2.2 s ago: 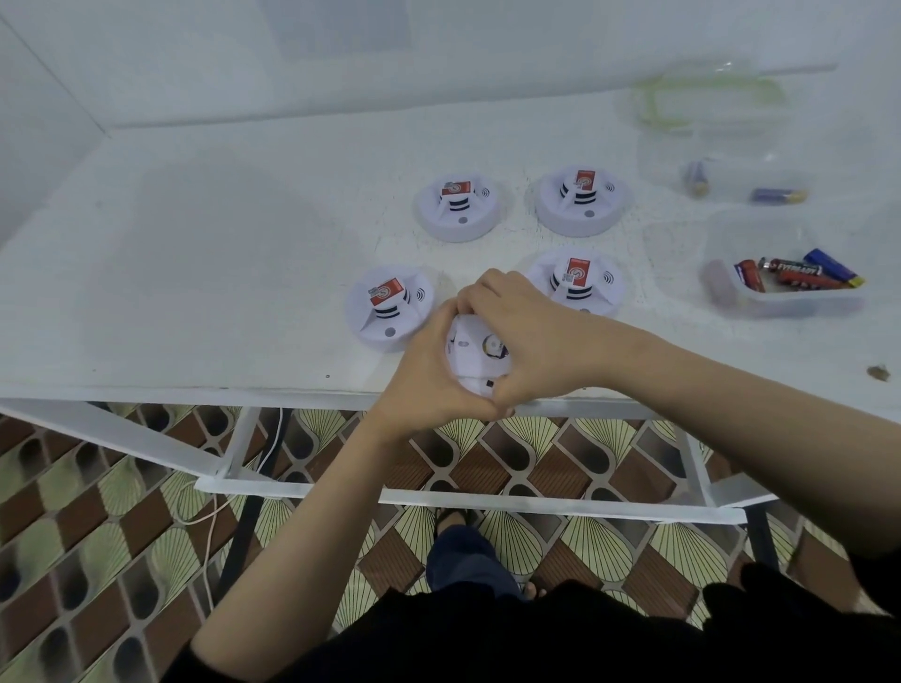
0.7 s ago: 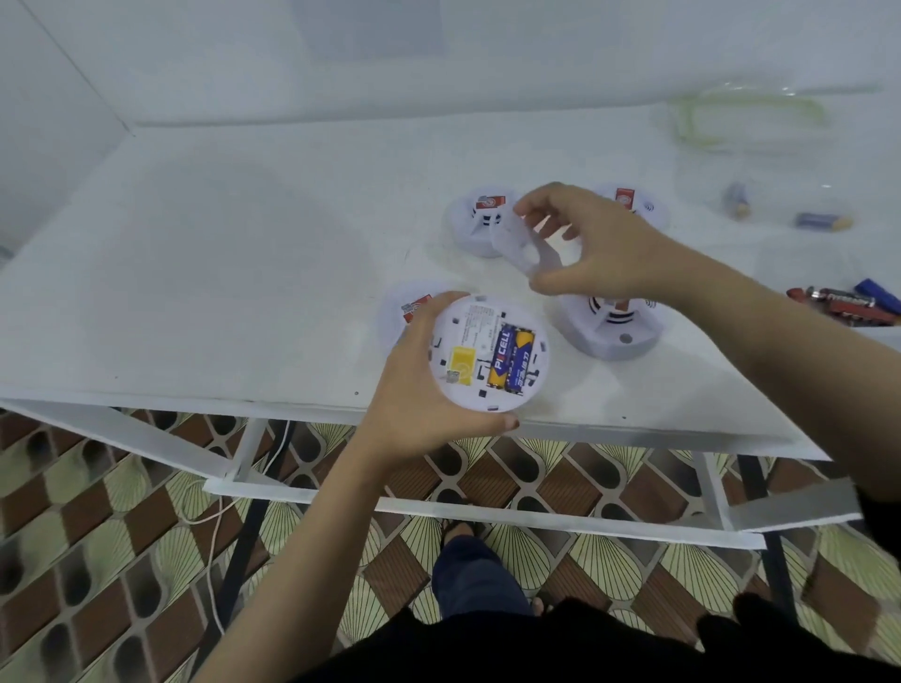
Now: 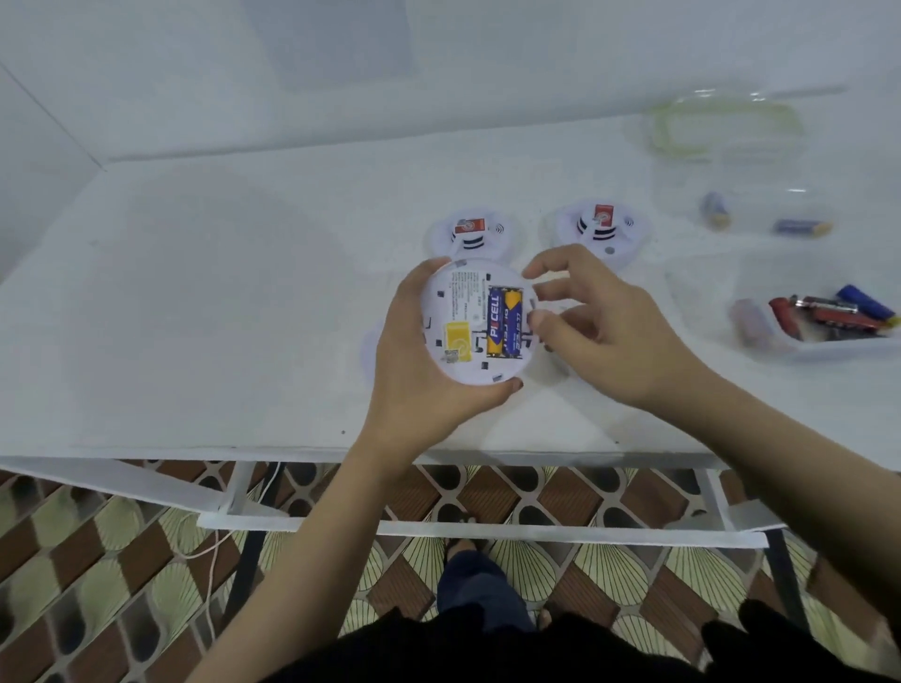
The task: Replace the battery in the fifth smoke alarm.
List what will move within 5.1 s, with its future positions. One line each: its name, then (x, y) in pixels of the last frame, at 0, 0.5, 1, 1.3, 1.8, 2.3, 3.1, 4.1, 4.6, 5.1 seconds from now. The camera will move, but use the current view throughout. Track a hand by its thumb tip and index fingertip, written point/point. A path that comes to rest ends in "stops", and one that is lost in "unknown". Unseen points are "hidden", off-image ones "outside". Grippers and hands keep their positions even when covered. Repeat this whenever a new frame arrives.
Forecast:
round white smoke alarm: (479, 321) (611, 323) (700, 345) (736, 346) (749, 327) (764, 335) (773, 376) (676, 283) (678, 278) (714, 246)
white mounting plate: (490, 298) (482, 317) stops
blue and yellow battery: (514, 323) (638, 326) (725, 348) (771, 348) hidden hidden hidden hidden hidden hidden
blue and yellow battery: (496, 323) (617, 325) (697, 346) (731, 346) (738, 326) (753, 335) (764, 374) (676, 308) (691, 297) (734, 261)
left hand: (514, 383)/(450, 274) (649, 375)/(580, 257) (732, 403)/(662, 273) (773, 414)/(709, 275) (780, 393)/(719, 260) (805, 402)/(737, 263) (807, 457)/(766, 307) (705, 373)/(700, 211) (667, 346)/(670, 206) (715, 320)/(724, 190)
right hand: (532, 309)/(523, 275) (647, 332)/(658, 295) (731, 358)/(777, 328) (800, 356)/(835, 334) outside/(896, 291) (807, 376)/(804, 295) (832, 409)/(801, 357) (683, 326)/(682, 278) (699, 316)/(692, 274) (763, 253)/(751, 228)

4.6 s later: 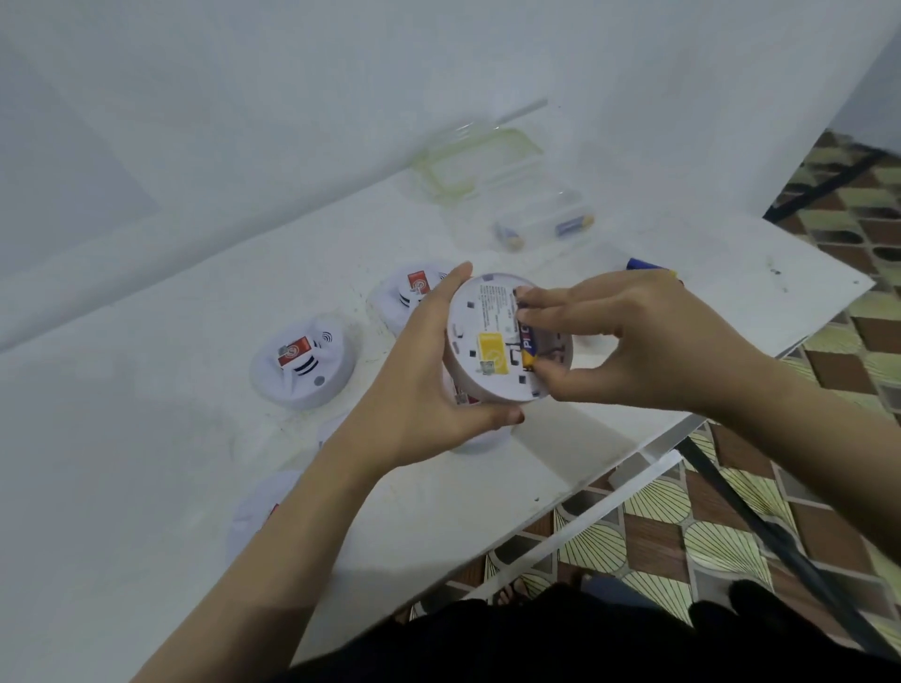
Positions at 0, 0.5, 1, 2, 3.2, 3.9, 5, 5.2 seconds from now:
round white smoke alarm: (507, 338) (521, 300) (506, 250) (508, 211) (575, 194) (546, 190) (522, 226) (524, 218)
blue and yellow battery: (527, 338) (541, 298) (566, 301) (607, 305) stops
blue and yellow battery: (574, 224) (574, 224) (574, 224) (554, 204) (586, 169) (555, 166) (536, 200) (538, 193)
blue and yellow battery: (508, 237) (508, 237) (508, 237) (508, 237) hidden hidden (535, 120) (548, 120)
left hand: (530, 412)/(467, 271) (555, 369)/(503, 246) (539, 310)/(483, 207) (555, 243)/(467, 172) (622, 237)/(538, 140) (599, 234)/(510, 142) (576, 273)/(478, 183) (579, 263)/(480, 176)
right hand: (541, 371)/(516, 331) (560, 301)/(540, 274) (629, 250)/(613, 265) (559, 200)/(560, 199) (586, 156)/(572, 127) (567, 135)/(538, 130) (545, 106)/(517, 80) (564, 116)/(542, 83)

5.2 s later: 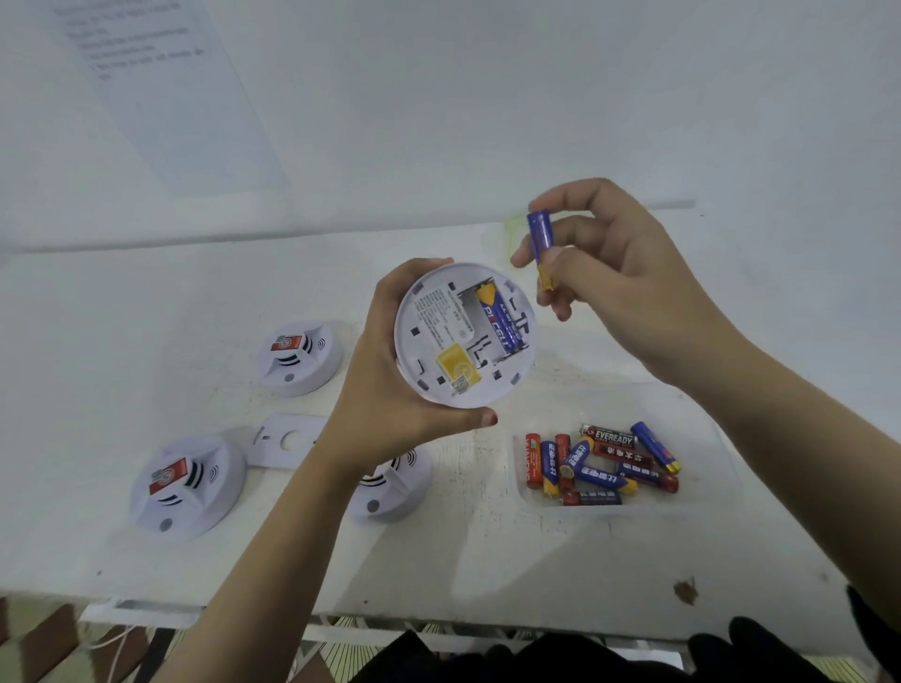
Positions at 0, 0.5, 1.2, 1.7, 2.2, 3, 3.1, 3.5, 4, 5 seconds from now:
round white smoke alarm: (466, 335) (453, 332) (450, 340) (428, 360) (289, 368) (167, 394) (149, 388) (157, 373) (154, 369) (113, 357)
white mounting plate: (289, 441) (289, 441) (289, 441) (289, 441) (289, 441) (289, 441) (289, 441) (289, 441) (289, 441) (233, 409)
blue and yellow battery: (500, 317) (480, 304) (469, 325) (441, 340) (302, 351) (183, 395) hidden hidden hidden hidden
blue and yellow battery: (543, 249) (499, 326) (490, 317) (464, 330) (336, 341) (224, 381) hidden hidden hidden hidden
left hand: (501, 406)/(445, 276) (491, 408)/(426, 272) (487, 414)/(419, 276) (466, 431)/(396, 293) (339, 445)/(262, 309) (208, 440)/(126, 336) (202, 420)/(136, 332) (146, 449)/(151, 314) (168, 435)/(134, 331) (138, 413)/(96, 321)
right hand: (547, 254)/(528, 214) (498, 337)/(488, 317) (480, 356)/(470, 259) (454, 364)/(458, 238) (308, 350)/(292, 274) (165, 354)/(191, 324) (93, 370)/(195, 317) (171, 338)/(156, 337) (242, 376)/(221, 378) (267, 437)/(272, 377)

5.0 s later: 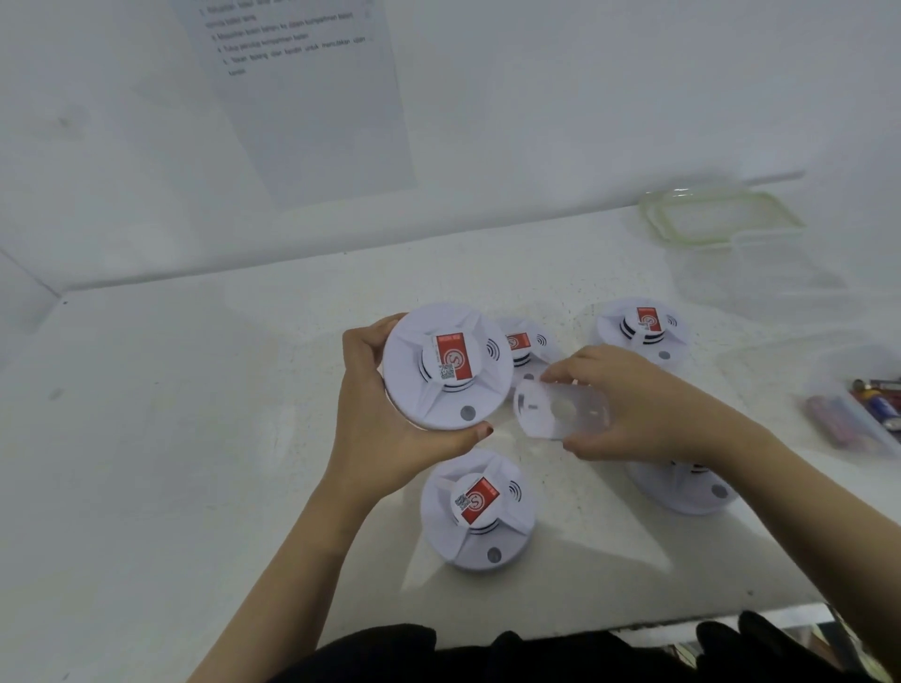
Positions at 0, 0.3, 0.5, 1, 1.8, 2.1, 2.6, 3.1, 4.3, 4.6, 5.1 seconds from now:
round white smoke alarm: (446, 366) (465, 356) (500, 346) (521, 355) (465, 365) (452, 365) (462, 365) (490, 371) (500, 388) (503, 386) (507, 387)
white mounting plate: (562, 410) (557, 442) (557, 442) (557, 442) (557, 439) (561, 438) (525, 358) (495, 369) (506, 385) (510, 381) (515, 383)
left hand: (490, 426)/(417, 328) (515, 419)/(431, 316) (549, 397)/(434, 275) (530, 421)/(482, 274) (483, 438)/(450, 308) (472, 437)/(440, 312) (480, 439)/(454, 315) (496, 443)/(476, 314) (513, 459)/(496, 324) (518, 453)/(502, 318) (528, 450)/(502, 322)
right hand: (563, 440)/(533, 377) (537, 382)/(512, 362) (541, 335)/(489, 331) (530, 366)/(499, 357) (556, 432)/(535, 394) (561, 457)/(531, 395) (533, 403)/(517, 313) (518, 404)/(478, 333) (488, 429)/(486, 348) stops

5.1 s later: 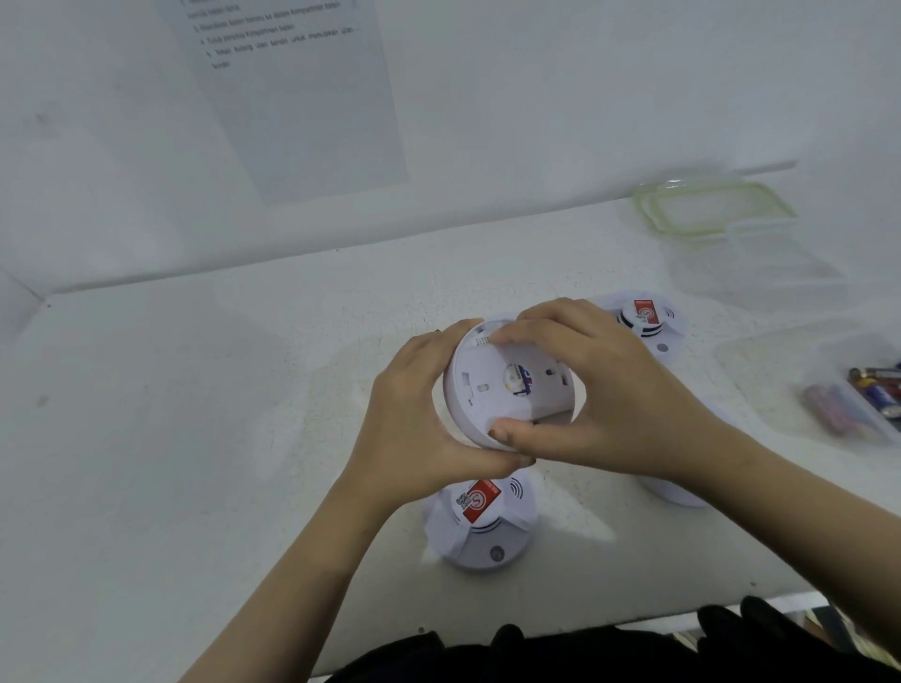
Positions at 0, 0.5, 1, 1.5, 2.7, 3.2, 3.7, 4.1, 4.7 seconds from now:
round white smoke alarm: (508, 384) (506, 373) (512, 371) (495, 381) (473, 386) (462, 387) (452, 396) stops
left hand: (531, 448)/(501, 318) (528, 429)/(486, 310) (526, 439)/(478, 303) (496, 456)/(468, 321) (474, 459)/(452, 328) (464, 460)/(443, 330) (455, 465)/(433, 335) (450, 463)/(429, 337) (447, 465)/(433, 340)
right hand: (493, 424)/(490, 343) (475, 414)/(495, 318) (569, 348)/(501, 312) (520, 436)/(503, 315) (497, 440)/(481, 327) (487, 440)/(470, 327) (495, 416)/(467, 337) (494, 417)/(465, 338) (496, 410)/(466, 340)

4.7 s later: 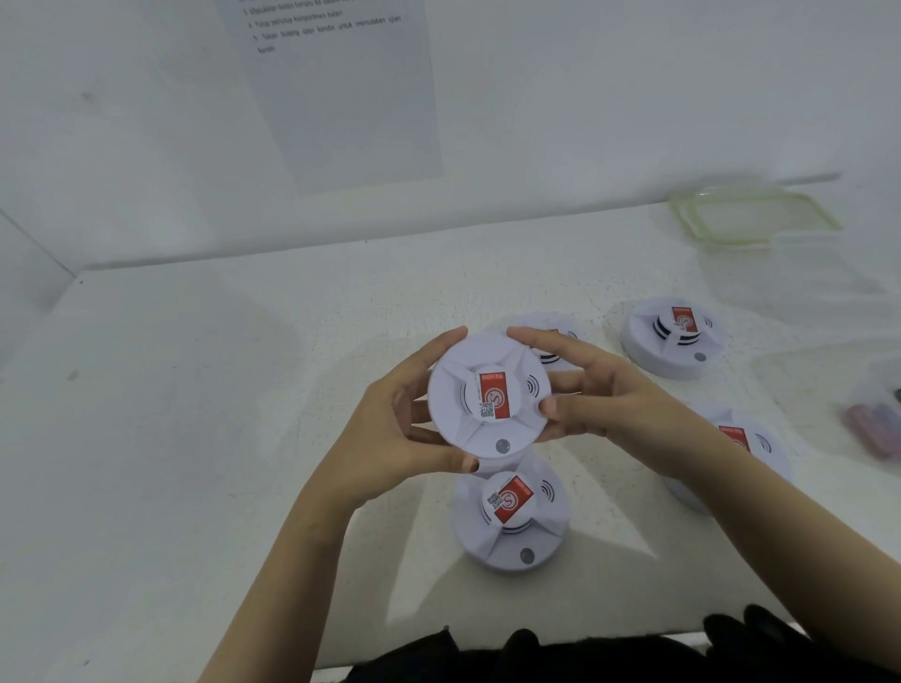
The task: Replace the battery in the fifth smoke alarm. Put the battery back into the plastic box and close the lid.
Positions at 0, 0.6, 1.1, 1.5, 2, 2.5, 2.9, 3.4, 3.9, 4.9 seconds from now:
round white smoke alarm: (489, 396) (491, 399) (498, 411) (497, 411) (485, 399) (430, 364) (401, 363) (412, 381) stops
clear lid with green rim: (755, 217) (755, 217) (755, 217) (755, 217) (755, 217) (755, 217) (755, 217) (755, 217) (755, 217) (814, 180)
left hand: (482, 464)/(473, 336) (486, 467)/(480, 335) (486, 474)/(494, 348) (488, 471)/(498, 344) (474, 460)/(470, 337) (445, 430)/(404, 319) (421, 419)/(385, 329) (445, 417)/(377, 324) (710, 273)/(714, 240) (782, 125)/(777, 119)
right hand: (535, 411)/(506, 338) (539, 413)/(507, 342) (534, 425)/(497, 344) (530, 422)/(497, 343) (517, 399)/(490, 334) (456, 361)/(443, 312) (420, 350)/(415, 319) (453, 366)/(440, 334) (818, 251)/(792, 247) (886, 199)/(892, 175)

